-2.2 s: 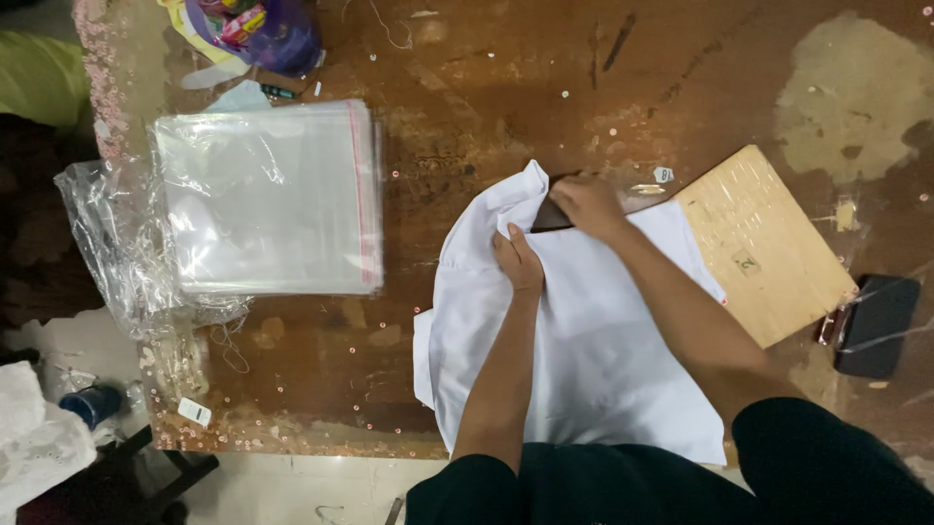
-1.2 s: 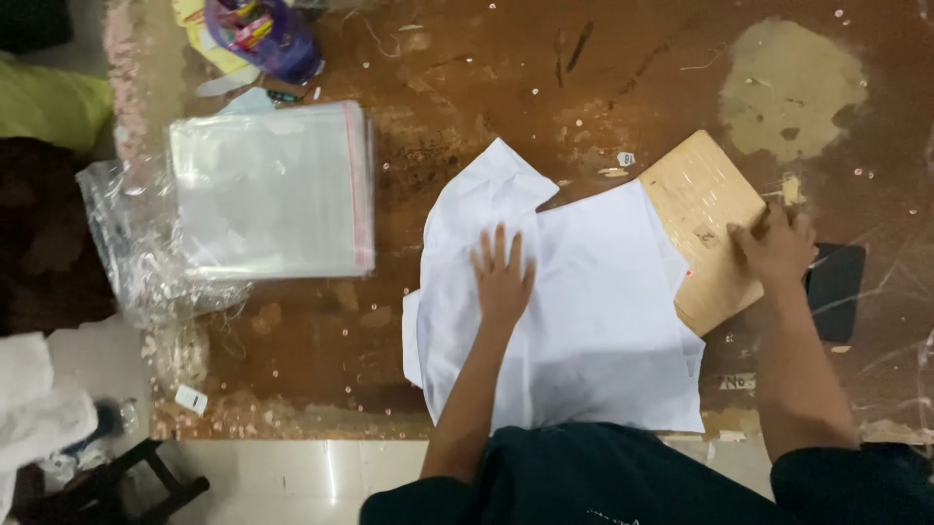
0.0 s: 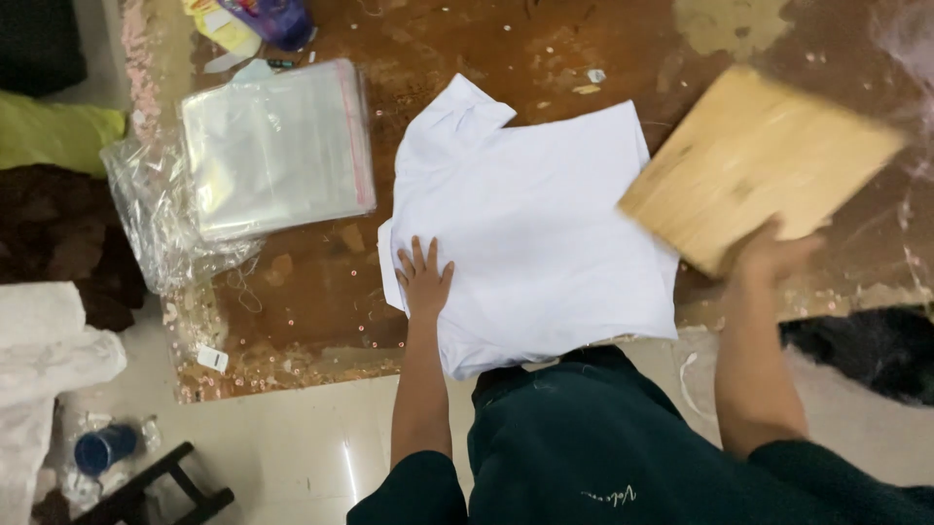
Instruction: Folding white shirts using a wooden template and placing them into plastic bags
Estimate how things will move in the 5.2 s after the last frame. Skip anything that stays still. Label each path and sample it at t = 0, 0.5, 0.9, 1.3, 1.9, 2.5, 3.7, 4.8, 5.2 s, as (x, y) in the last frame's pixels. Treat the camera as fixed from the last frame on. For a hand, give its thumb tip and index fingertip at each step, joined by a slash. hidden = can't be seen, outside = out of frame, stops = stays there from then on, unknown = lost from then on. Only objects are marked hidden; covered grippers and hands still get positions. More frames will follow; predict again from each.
wooden folding board: (759, 172) (553, 236) (437, 258) (440, 259) (437, 250) stops
left hand: (452, 263)/(434, 240) (398, 280)/(398, 263) (379, 312)/(362, 300) (384, 312)/(367, 298) (489, 281)/(473, 257) (488, 287)/(471, 263) (472, 382)/(453, 360) (467, 332)/(460, 308) (467, 331)/(464, 306)
right hand: (774, 217)/(810, 231) (597, 203)/(602, 180) (435, 216)/(427, 197) (557, 245)/(563, 226) (716, 99)/(764, 95) (661, 218)/(677, 192) (652, 323)/(633, 344) (654, 350)/(651, 352) (655, 352)/(653, 352)

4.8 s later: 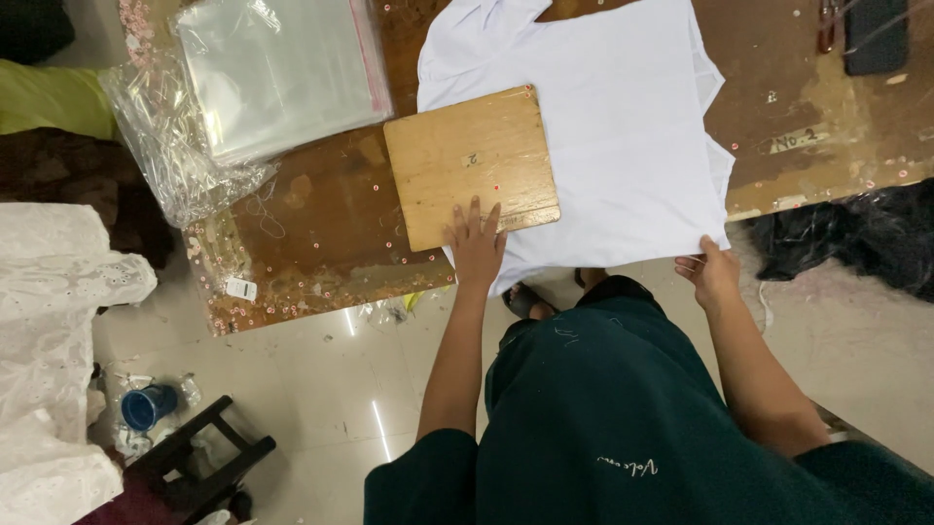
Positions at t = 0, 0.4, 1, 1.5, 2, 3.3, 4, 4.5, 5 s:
white shirt: (576, 139) (577, 138) (576, 143) (578, 153) (585, 120) (584, 92) (578, 78) (571, 83) (576, 128)
left hand: (505, 231)/(497, 204) (505, 232)/(500, 204) (496, 305)/(469, 288) (486, 272)/(489, 265) (490, 222)/(491, 204) (495, 166)/(490, 155) outside (448, 36)/(442, 45) (485, 176)/(496, 168)
right hand: (706, 238)/(701, 243) (707, 241)/(703, 245) (697, 240)/(695, 244) (709, 217)/(702, 216) (595, 230)/(597, 204) (690, 128)/(700, 113) outside (670, 4)/outside (700, 88)/(691, 82)

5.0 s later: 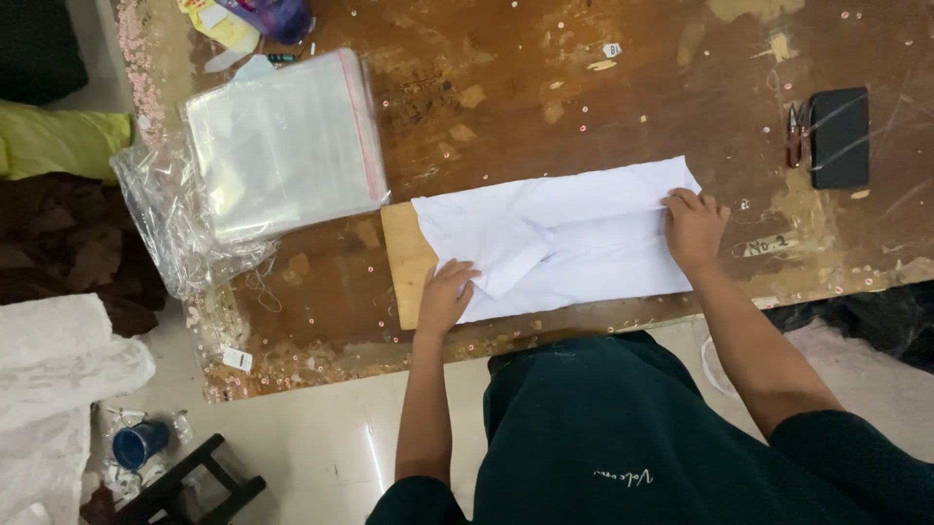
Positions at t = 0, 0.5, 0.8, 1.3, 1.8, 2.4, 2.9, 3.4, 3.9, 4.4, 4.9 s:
white shirt: (558, 241) (558, 236) (558, 236) (548, 239) (520, 250) (454, 263) (469, 273) (493, 243) (494, 243) (485, 239) (491, 234)
wooden folding board: (407, 262) (407, 262) (407, 262) (407, 262) (407, 262) (407, 262) (405, 249) (562, 289) (568, 293) (517, 323) (514, 322)
left hand: (470, 285)/(481, 277) (473, 203)/(448, 186) (474, 203)/(446, 188) (668, 302)/(672, 260) (602, 307)/(608, 269) (428, 332)/(427, 330) (408, 319)/(404, 325) (483, 336)/(483, 326) (475, 309)/(462, 303) (417, 273)/(405, 274) (441, 237)/(423, 210)
right hand: (674, 210)/(665, 204) (572, 217)/(567, 190) (666, 192)/(671, 161) (658, 168)/(665, 144) (587, 157)/(577, 151) (432, 219)/(413, 208) (468, 226)/(480, 206) (572, 209)/(541, 204) (562, 224)/(571, 215) (528, 267)/(534, 244) (525, 268)/(534, 239)

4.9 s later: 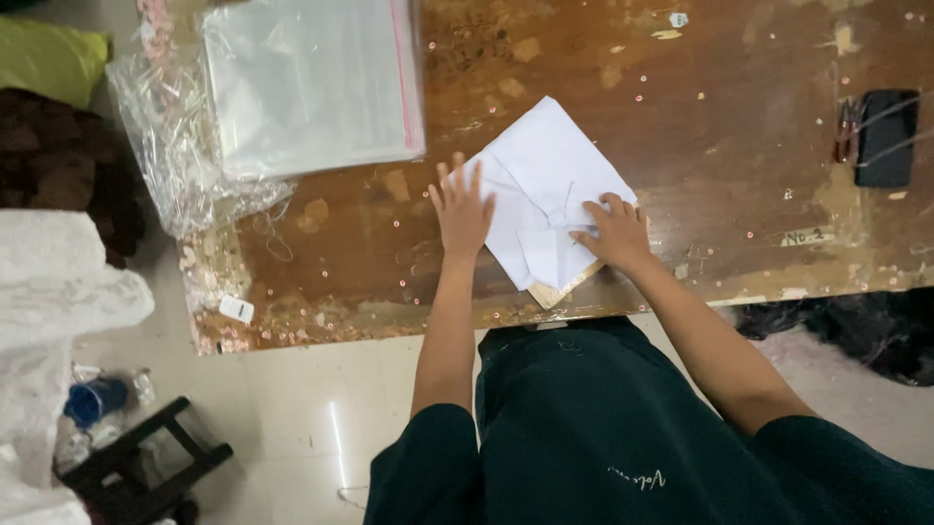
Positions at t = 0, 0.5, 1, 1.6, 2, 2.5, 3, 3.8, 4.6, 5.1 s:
white shirt: (543, 197) (542, 192) (542, 188) (543, 183) (542, 183) (537, 184) (546, 188) (576, 224) (569, 196) (569, 190)
wooden folding board: (556, 292) (560, 289) (560, 289) (599, 249) (666, 294) (754, 164) (750, 156) stops
left hand: (491, 194)/(477, 162) (460, 184)/(449, 184) (336, 226)/(331, 219) (541, 173)/(539, 141) (543, 172)/(536, 141) (571, 222)/(575, 219) (410, 269)/(420, 266) (564, 269)/(525, 249) (411, 142)/(407, 135) (396, 134)/(385, 134)
right hand: (576, 235)/(586, 207) (575, 236)/(588, 206) (574, 235)/(588, 206) (598, 256)/(593, 260) (746, 334)/(738, 332) (774, 241)/(817, 232) (638, 194)/(645, 177) (628, 217)/(640, 191) (566, 202)/(574, 203) (563, 197)/(572, 203)

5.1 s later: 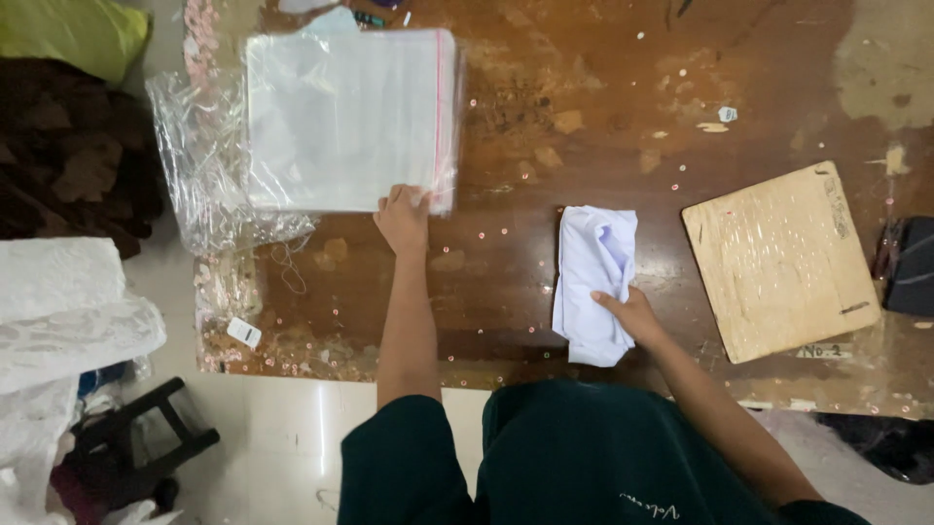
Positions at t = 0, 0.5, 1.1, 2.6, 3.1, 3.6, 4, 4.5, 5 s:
white shirt: (595, 283) (609, 307) (718, 366) (637, 279) (661, 307) (645, 303) (641, 273) (663, 261) (646, 270)
clear plastic bag: (355, 121) (417, 165) (548, 279) (636, 278) (645, 298) (638, 293) (625, 271) (650, 264) (649, 268)
left hand: (428, 196)/(418, 194) (463, 241)/(461, 252) (598, 363)/(589, 341) (733, 428)/(760, 413) (645, 377)/(645, 355) (605, 350)/(562, 331) (653, 325)/(631, 292) (615, 378)/(577, 334) (573, 360)/(559, 329)
right hand: (590, 292)/(597, 293) (603, 315)/(609, 319) (697, 373)/(706, 382) (642, 333)/(656, 318) (650, 342)/(681, 311) (650, 355)/(663, 319) (651, 336)/(654, 306) (661, 365)/(664, 359) (673, 367)/(700, 333)

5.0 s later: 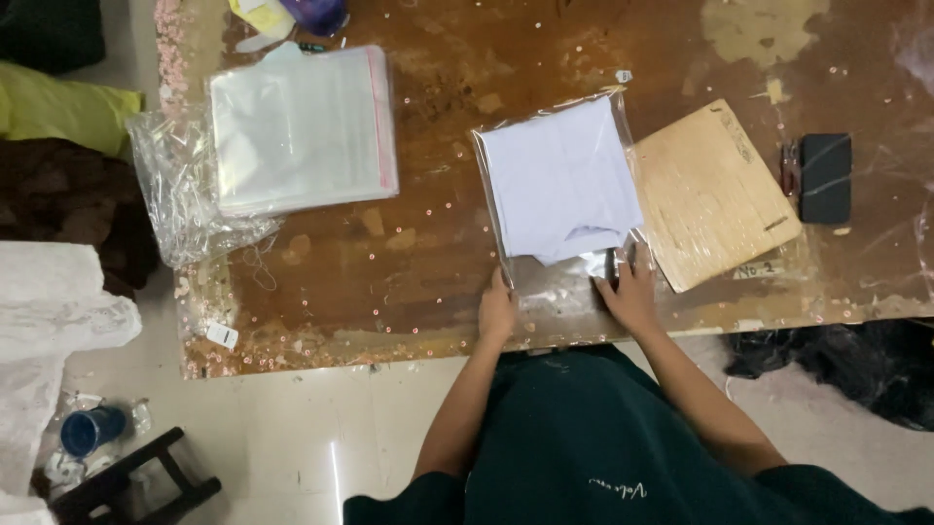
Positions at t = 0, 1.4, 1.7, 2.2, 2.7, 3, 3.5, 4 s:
white shirt: (560, 179) (560, 179) (560, 179) (560, 179) (560, 179) (541, 204) (541, 200) (520, 188)
clear plastic bag: (563, 194) (548, 202) (550, 198) (552, 204) (545, 188) (542, 205) (540, 202) (520, 190)
left hand: (511, 288)/(496, 265) (488, 281)/(496, 285) (479, 282)/(478, 265) (495, 306)/(500, 299) (488, 289)/(488, 283) (485, 272)/(483, 276) (489, 274)/(470, 263) (557, 234)/(565, 224)
right hand: (596, 275)/(614, 240) (896, 301)/(895, 286) (748, 299)/(768, 282) (628, 285)/(623, 280) (626, 269)/(624, 267) (619, 258)/(623, 266) (609, 259)/(614, 247) (549, 281)/(553, 279)

